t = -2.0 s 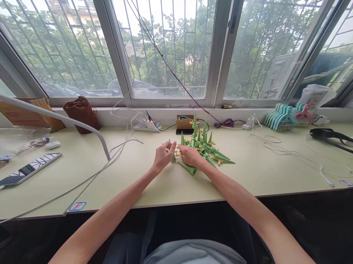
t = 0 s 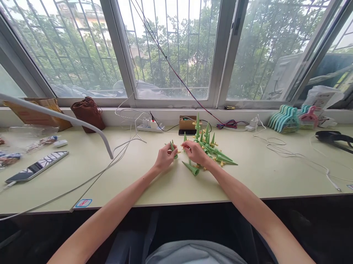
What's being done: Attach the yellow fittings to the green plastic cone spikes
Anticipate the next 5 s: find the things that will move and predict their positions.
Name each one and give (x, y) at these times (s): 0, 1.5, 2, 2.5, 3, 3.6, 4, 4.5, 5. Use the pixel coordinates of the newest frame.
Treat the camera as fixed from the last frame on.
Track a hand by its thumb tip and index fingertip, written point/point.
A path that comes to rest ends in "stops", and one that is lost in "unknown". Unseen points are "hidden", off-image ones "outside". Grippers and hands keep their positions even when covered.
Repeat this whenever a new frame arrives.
right hand: (186, 148)/(181, 148) (181, 150)/(178, 149) (180, 152)/(179, 150) (180, 151)/(179, 150) (180, 152)/(180, 154) (179, 152)/(179, 152) (180, 151)/(182, 155) stops

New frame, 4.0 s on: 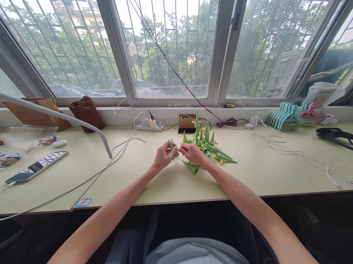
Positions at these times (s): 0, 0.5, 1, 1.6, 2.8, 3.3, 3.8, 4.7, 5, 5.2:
left hand: (179, 147)/(175, 148) (179, 148)/(176, 149) (179, 148)/(175, 149) (179, 149)/(176, 149) (178, 148)/(175, 149) (178, 149)/(176, 149) (179, 149)/(175, 149) (172, 145)/(170, 147) (193, 167)/(192, 163) (198, 175)/(196, 168)
right hand: (179, 149)/(181, 154) (179, 150)/(182, 155) (180, 150)/(183, 155) (180, 150)/(183, 155) (179, 152)/(181, 154) (180, 151)/(183, 156) (189, 138)/(194, 146) (191, 141)/(191, 144) (192, 141)/(192, 144) (192, 142)/(194, 146)

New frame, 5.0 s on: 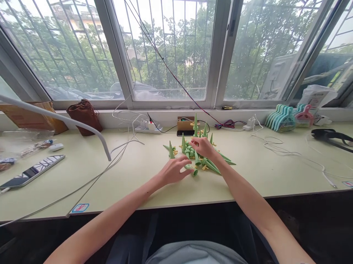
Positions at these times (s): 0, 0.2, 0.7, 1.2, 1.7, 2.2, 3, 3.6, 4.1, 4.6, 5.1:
left hand: (193, 169)/(192, 165) (198, 177)/(196, 170) (191, 158)/(186, 163) (184, 162)/(187, 159) (182, 160)/(186, 159) (189, 159)/(190, 158) (185, 158)/(186, 158) (186, 158)/(186, 157) (187, 162)/(188, 162) (187, 160)/(188, 159) (186, 162)/(187, 156)
right hand: (191, 143)/(192, 146) (191, 144)/(193, 148) (194, 148)/(196, 152) (194, 150)/(192, 152) (194, 148)/(193, 151) (196, 149)/(192, 148) (193, 157)/(188, 151) (192, 153)/(189, 147) (190, 148)/(190, 143) (190, 141)/(193, 141) (192, 138)/(195, 139)

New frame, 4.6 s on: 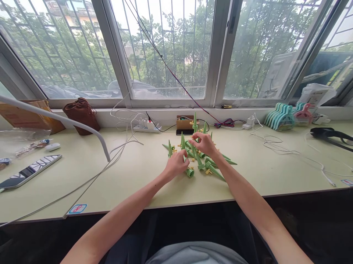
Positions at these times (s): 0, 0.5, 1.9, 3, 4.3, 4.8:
left hand: (186, 160)/(187, 159) (185, 161)/(186, 156) (192, 164)/(191, 166) (185, 154)/(185, 157) (184, 150)/(185, 153) (189, 157)/(189, 160)
right hand: (189, 140)/(192, 140) (191, 137)/(194, 138) (192, 134)/(195, 139) (196, 143)/(196, 147) (197, 138)/(202, 143) (197, 138)/(202, 143)

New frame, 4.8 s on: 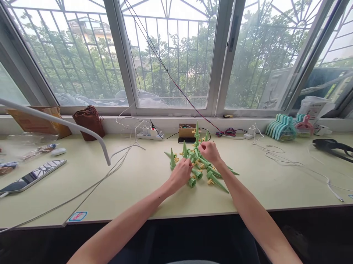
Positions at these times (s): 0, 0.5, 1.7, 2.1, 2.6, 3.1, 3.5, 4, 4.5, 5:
green cone spike with yellow fitting: (218, 184) (218, 184) (218, 184) (218, 184) (218, 181) (206, 179) stops
left hand: (192, 165)/(191, 169) (190, 165)/(189, 169) (196, 170)/(197, 173) (190, 165)/(192, 168) (202, 172)/(203, 173) (196, 165)/(196, 167) (188, 156)/(188, 158) (188, 156)/(188, 159) stops
right hand: (200, 146)/(205, 152) (204, 139)/(206, 146) (213, 161)/(218, 161) (216, 159)/(220, 158) (213, 182)/(215, 173) (203, 163)/(209, 165) (196, 152)/(195, 154) (202, 156)/(200, 159) (204, 159)/(202, 159) (197, 156)/(201, 157)

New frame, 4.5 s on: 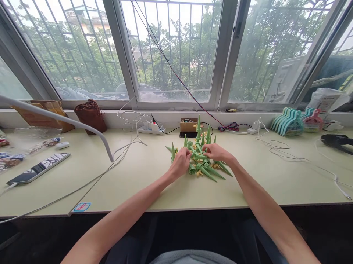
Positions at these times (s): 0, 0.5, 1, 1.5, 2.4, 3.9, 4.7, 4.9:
right hand: (205, 154)/(203, 154) (198, 151)/(202, 152) (198, 151)/(203, 155) (201, 152)/(204, 155) (199, 149)/(197, 150) (198, 152)/(197, 150) (198, 138)/(199, 139) (199, 142)/(201, 143)

